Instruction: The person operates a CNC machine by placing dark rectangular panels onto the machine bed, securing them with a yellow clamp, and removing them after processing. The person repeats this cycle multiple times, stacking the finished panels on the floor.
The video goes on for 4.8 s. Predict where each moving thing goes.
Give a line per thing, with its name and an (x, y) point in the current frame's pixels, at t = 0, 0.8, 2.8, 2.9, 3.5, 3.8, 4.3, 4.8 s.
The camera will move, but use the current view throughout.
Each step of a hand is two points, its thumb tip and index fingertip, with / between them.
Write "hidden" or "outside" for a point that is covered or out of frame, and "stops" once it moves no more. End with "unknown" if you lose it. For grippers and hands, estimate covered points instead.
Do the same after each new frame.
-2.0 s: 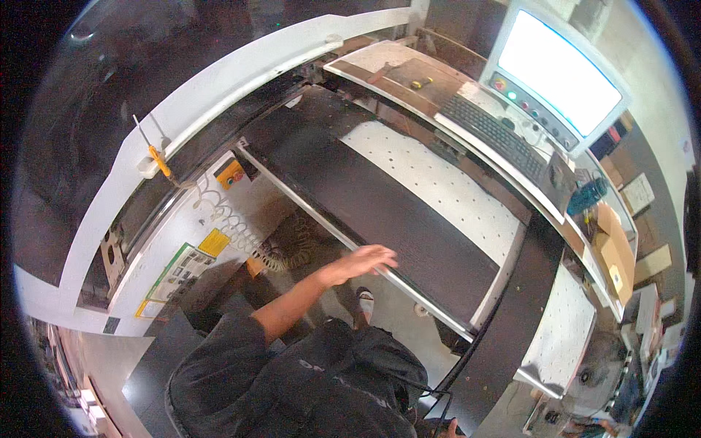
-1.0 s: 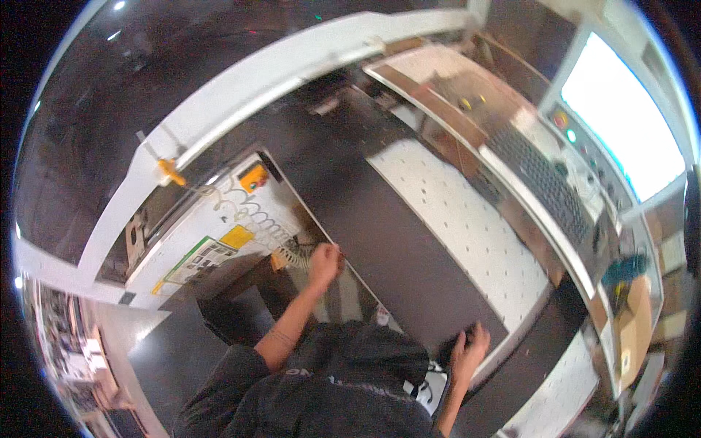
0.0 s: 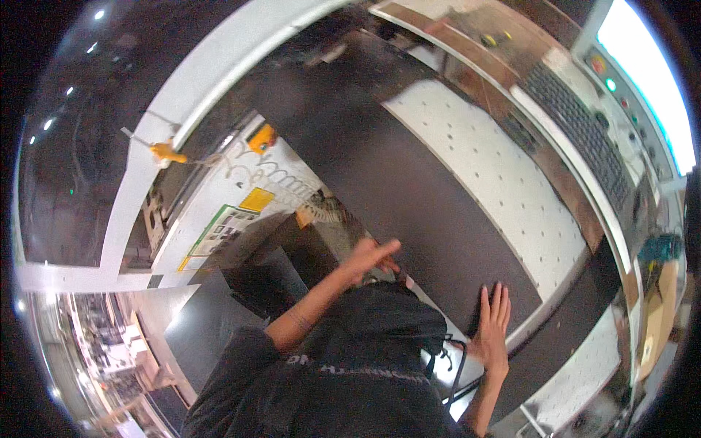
dark rectangular wood panel: (400, 199) (367, 195) (405, 193) (399, 186) (404, 131) (401, 106) (412, 79) (431, 86)
left hand: (399, 243)/(393, 261) (456, 317)/(486, 286) (428, 241)/(440, 237) (423, 246)/(435, 243) (369, 142)/(385, 133) (360, 110)/(376, 96) (391, 105)/(397, 87) (395, 102)/(366, 83)
right hand: (455, 342)/(487, 288) (537, 332)/(535, 304) (571, 348)/(563, 336) (566, 352)/(560, 338) (497, 285)/(513, 284) (488, 239)/(502, 240) (531, 209)/(532, 216) (507, 234)/(533, 226)

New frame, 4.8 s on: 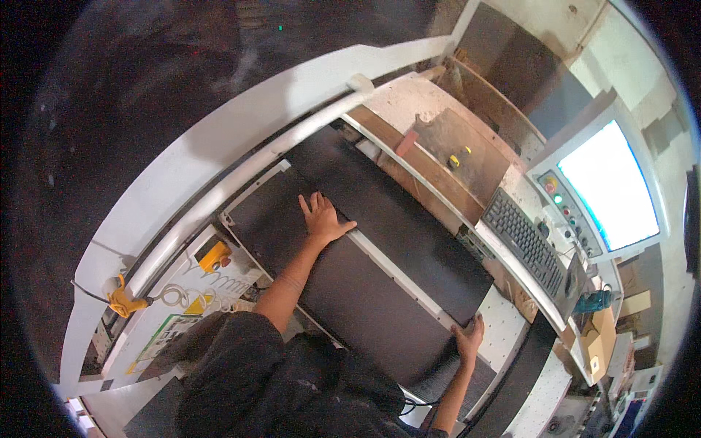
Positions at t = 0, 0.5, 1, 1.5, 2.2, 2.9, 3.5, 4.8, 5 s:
dark rectangular wood panel: (394, 214) (428, 243) (435, 234) (423, 223) (413, 208) (412, 212) (368, 209) (336, 207) (336, 207)
left hand: (353, 223)/(322, 197) (343, 215)/(311, 190) (346, 215)/(316, 191) (326, 199)/(298, 177) (337, 207)/(305, 177) (343, 192)/(327, 171) (294, 343)/(292, 339) (175, 352)/(174, 345) (132, 327)/(110, 319)
right hand: (456, 327)/(477, 316) (455, 327)/(475, 316) (458, 323)/(475, 311) (443, 309)/(463, 296) (448, 311)/(467, 291) (448, 301)/(464, 302) (429, 277)/(446, 268) (424, 291)/(437, 280) (476, 343)/(496, 345)

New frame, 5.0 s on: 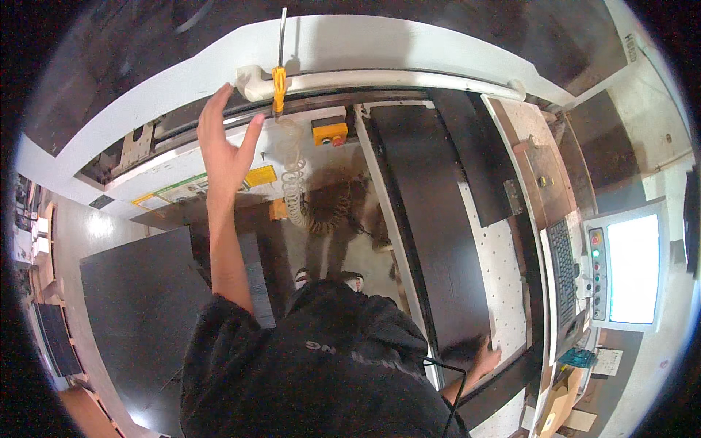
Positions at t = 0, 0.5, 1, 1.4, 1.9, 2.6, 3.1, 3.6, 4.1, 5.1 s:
yellow air blow gun with coiled hose: (278, 88) (274, 82) (254, 100) (355, 251) (247, 179) (310, 213) (302, 241) (298, 257) (312, 235) (363, 285)
left hand: (256, 113)/(235, 90) (288, 90)/(271, 72) (266, 106)/(275, 101) (353, 253)/(347, 244) (256, 182)/(248, 183) (321, 214)/(297, 214) (267, 303)/(258, 305) (305, 257)/(291, 261) (325, 234)/(318, 241) (380, 290)/(376, 283)
right hand: (487, 336)/(498, 348) (472, 366)/(468, 375) (477, 370)/(471, 379) (475, 367)/(470, 376) (469, 369)/(476, 375) (459, 275)/(462, 273) (461, 276)/(465, 273) stops

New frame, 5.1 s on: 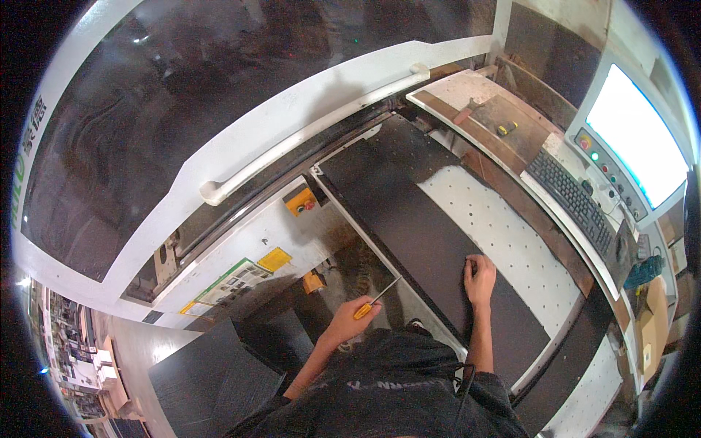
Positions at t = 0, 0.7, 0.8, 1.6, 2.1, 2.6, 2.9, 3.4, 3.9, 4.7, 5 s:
yellow air blow gun with coiled hose: (363, 311) (338, 289) (287, 283) (305, 325) (312, 341) (322, 351) (322, 346) (322, 337) (409, 271) (449, 281) (380, 199)
left hand: (378, 310)/(377, 306) (346, 286)/(338, 296) (288, 275)/(304, 293) (321, 353)/(323, 374) (331, 329)/(328, 346) (341, 342)/(338, 358) (329, 351)/(328, 366) (327, 325)/(326, 337) (417, 267)/(405, 279) (456, 279)/(434, 291) (379, 195)/(371, 209)

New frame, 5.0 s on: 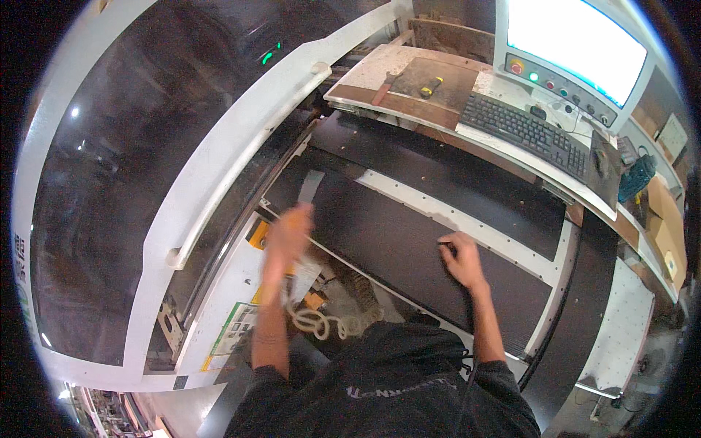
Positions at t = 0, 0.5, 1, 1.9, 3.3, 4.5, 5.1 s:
dark rectangular wood panel: (446, 177) (446, 177) (440, 176) (454, 206) (561, 375) (587, 298) (587, 298)
yellow air blow gun with coiled hose: (296, 219) (166, 253) (174, 255) stops
left hand: (305, 211)/(306, 226) (157, 243)/(166, 246) (177, 249)/(172, 247) (318, 259)/(309, 250) (525, 383)/(530, 381) (384, 316)/(392, 311) (413, 289)/(417, 301)
right hand: (444, 248)/(445, 243) (551, 225)/(570, 225) (550, 214)/(565, 216) (581, 258)/(594, 238) outside (529, 316)/(543, 306) (488, 327)/(490, 301)

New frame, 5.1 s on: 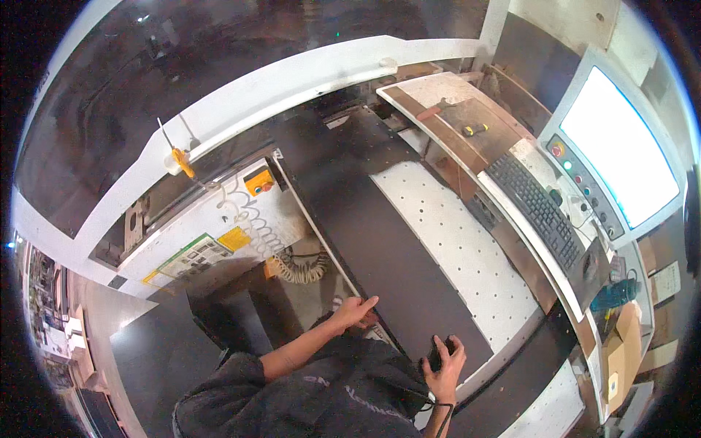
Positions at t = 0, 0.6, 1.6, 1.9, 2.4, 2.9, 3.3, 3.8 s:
dark rectangular wood panel: (378, 241) (366, 228) (408, 203) (401, 193) (413, 178) (415, 187) (422, 188) (414, 186)
left hand: (375, 295)/(373, 309) (373, 294)/(369, 308) (384, 232)/(388, 239) (380, 230)/(380, 236) (390, 195)/(386, 187) (383, 183)/(362, 160) (382, 179)/(362, 155) (370, 166)/(351, 143)
right hand: (426, 362)/(439, 340) (412, 335)/(425, 316) (502, 283)/(500, 288) (485, 281)/(480, 286) (504, 289)/(516, 284) (463, 297)/(486, 286) (464, 286)/(484, 276) (457, 272)/(474, 260)

